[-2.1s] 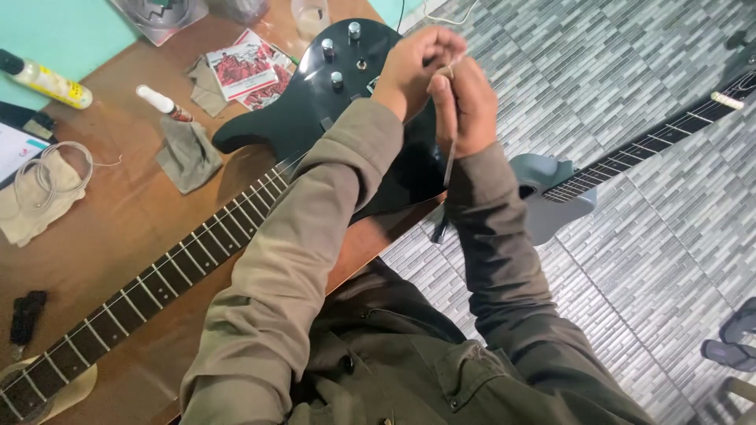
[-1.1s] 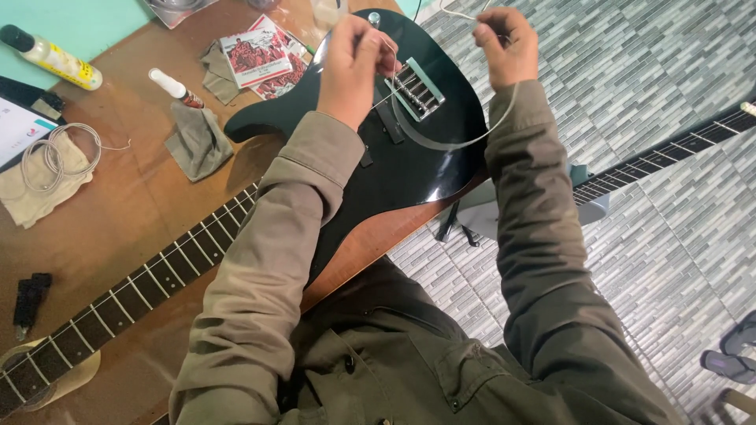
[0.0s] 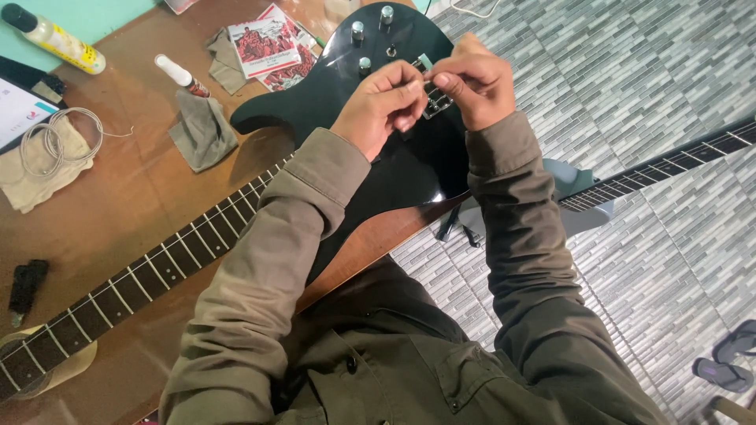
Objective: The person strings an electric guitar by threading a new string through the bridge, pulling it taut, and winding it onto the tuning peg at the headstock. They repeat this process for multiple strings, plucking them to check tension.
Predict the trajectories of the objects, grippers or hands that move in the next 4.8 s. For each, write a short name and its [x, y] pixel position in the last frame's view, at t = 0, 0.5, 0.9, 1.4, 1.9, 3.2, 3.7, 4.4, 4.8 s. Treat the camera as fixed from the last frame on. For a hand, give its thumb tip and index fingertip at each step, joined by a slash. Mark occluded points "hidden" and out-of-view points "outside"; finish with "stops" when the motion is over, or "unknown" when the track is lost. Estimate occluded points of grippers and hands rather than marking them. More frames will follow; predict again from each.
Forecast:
silver guitar string: [428, 79] [426, 97] [457, 68] [457, 66] [455, 74] [451, 62] [456, 67] [456, 62] [435, 64]
left hand: [421, 84]/[414, 94] [417, 105]/[407, 107] [425, 68]/[424, 85] [444, 89]/[438, 71] [441, 74]/[437, 82] [430, 57]/[431, 74] [433, 71]/[444, 78] [451, 64]/[450, 72] [411, 79]/[426, 71]
right hand: [435, 76]/[428, 76] [433, 95]/[431, 94] [466, 61]/[470, 67] [468, 59]/[475, 72] [461, 67]/[466, 70] [457, 55]/[450, 56] [462, 59]/[473, 61] [472, 42]/[486, 57] [466, 48]/[478, 56]

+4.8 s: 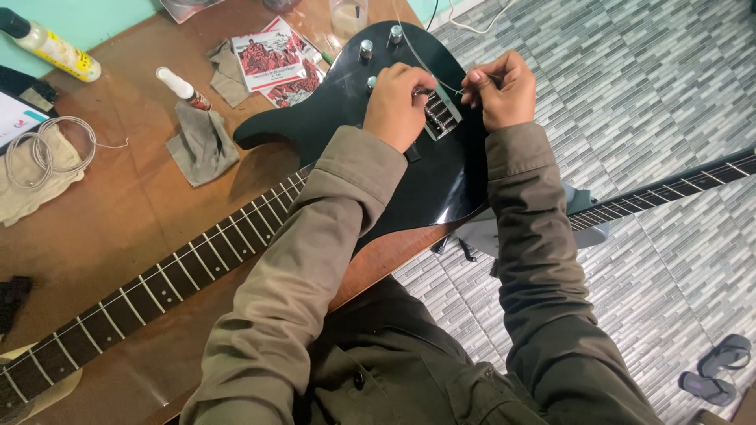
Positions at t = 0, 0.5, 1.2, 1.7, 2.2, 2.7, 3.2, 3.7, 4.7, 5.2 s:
silver guitar string: [443, 83] [439, 80] [434, 78] [456, 94] [452, 98] [447, 96] [407, 106] [394, 98] [335, 134] [336, 152]
left hand: [417, 97]/[433, 89] [426, 107]/[432, 107] [426, 107]/[428, 108] [426, 106]/[429, 108] [434, 108]/[436, 101] [419, 105]/[426, 106] [353, 45]/[360, 56] [371, 79]/[396, 72] [390, 114]/[404, 110] [389, 116]/[396, 111]
right hand: [474, 69]/[487, 78] [463, 77]/[478, 82] [461, 79]/[473, 84] [460, 88]/[464, 89] [454, 98]/[451, 98] [453, 96]/[447, 95] [430, 115]/[429, 110] [404, 108]/[407, 116] [390, 125]/[384, 126] [389, 125]/[384, 124]

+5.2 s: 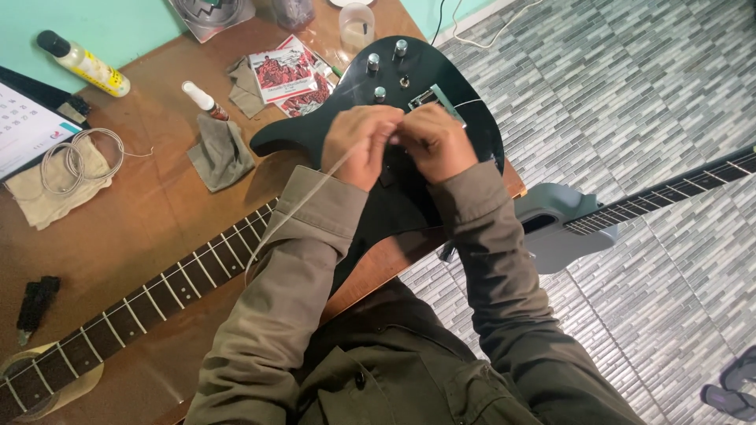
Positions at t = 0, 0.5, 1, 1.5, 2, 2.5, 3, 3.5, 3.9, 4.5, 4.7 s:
silver guitar string: [345, 158] [322, 126] [307, 136] [297, 136] [197, 180] [172, 263] [42, 361] outside [96, 330] [135, 317] [114, 327]
left hand: [394, 123]/[400, 119] [357, 107]/[375, 112] [343, 105]/[348, 105] [315, 107]/[329, 104] [195, 160]/[255, 174] outside/[75, 323] outside outside outside outside outside
right hand: [394, 133]/[390, 132] [413, 120]/[408, 116] [409, 119]/[398, 119] [387, 127]/[381, 125] [374, 146]/[366, 146] [336, 179]/[334, 181] [143, 310]/[136, 319] outside outside outside outside

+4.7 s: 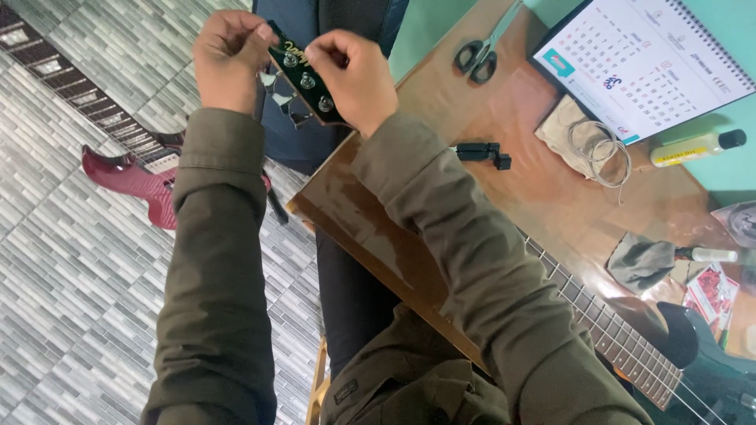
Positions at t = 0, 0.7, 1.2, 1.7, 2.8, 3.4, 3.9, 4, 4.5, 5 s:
silver guitar string: [567, 301] [582, 289] [579, 288] [577, 290] [575, 281] stops
left hand: [264, 27]/[264, 31] [279, 30]/[290, 44] [294, 50]/[302, 50] [298, 52]/[305, 48] [294, 53]/[299, 57] [286, 55]/[304, 57] [291, 62]/[303, 62] [290, 65]/[302, 66] [289, 77]/[303, 58] [287, 71]/[298, 58]
right hand: [308, 54]/[304, 56] [293, 44]/[290, 43] [312, 51]/[302, 45] [315, 52]/[309, 40] [314, 56]/[305, 47] [321, 59]/[308, 57] [317, 64]/[310, 68] [316, 60]/[309, 62] [317, 68]/[316, 69] [316, 64]/[305, 43]

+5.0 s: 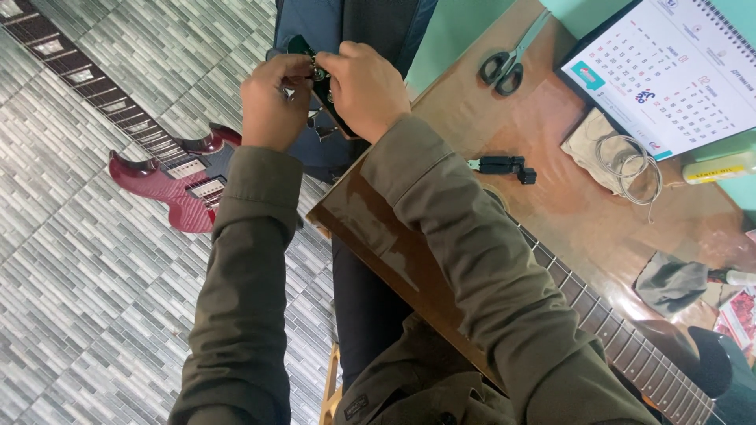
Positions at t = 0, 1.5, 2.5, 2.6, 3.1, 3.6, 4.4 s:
silver guitar string: [591, 316] [540, 224] [520, 202] [518, 201] [525, 240] [528, 248] [538, 259]
left hand: [299, 78]/[311, 66] [307, 79]/[313, 70] [309, 74]/[315, 68] [310, 74]/[315, 70] [299, 76]/[304, 58] [302, 59]/[315, 61] [298, 58]/[316, 64]
right hand: [330, 72]/[319, 50] [336, 73]/[333, 78] [327, 62]/[330, 61] [330, 66]/[331, 72] [317, 56]/[323, 66] [322, 52]/[322, 61] [325, 55]/[323, 66]

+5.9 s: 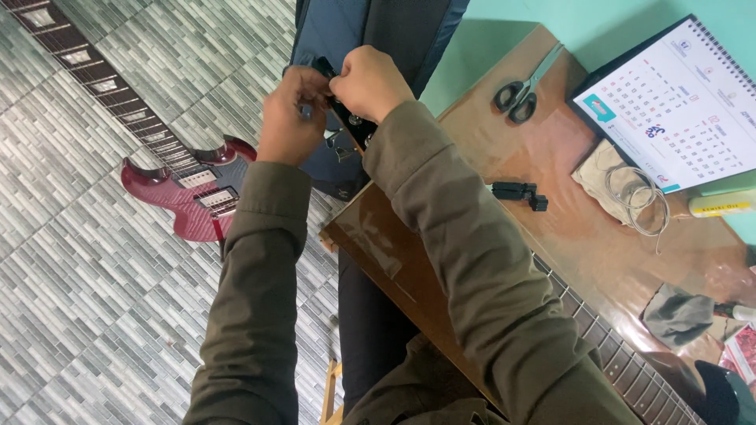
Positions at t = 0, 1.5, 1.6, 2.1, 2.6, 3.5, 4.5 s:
silver guitar string: [553, 283] [510, 198] [513, 214] [532, 253] [528, 250] [529, 212] [527, 199]
left hand: [315, 102]/[326, 88] [310, 109]/[327, 93] [318, 113]/[321, 107] [318, 119]/[320, 133] [307, 105]/[312, 137] [318, 124]/[325, 105] [312, 120]/[314, 108]
right hand: [339, 82]/[359, 86] [346, 89]/[358, 80] [354, 89]/[351, 96] [363, 109]/[348, 91] [362, 96]/[356, 91] [362, 91]/[354, 97] [354, 105]/[351, 95]

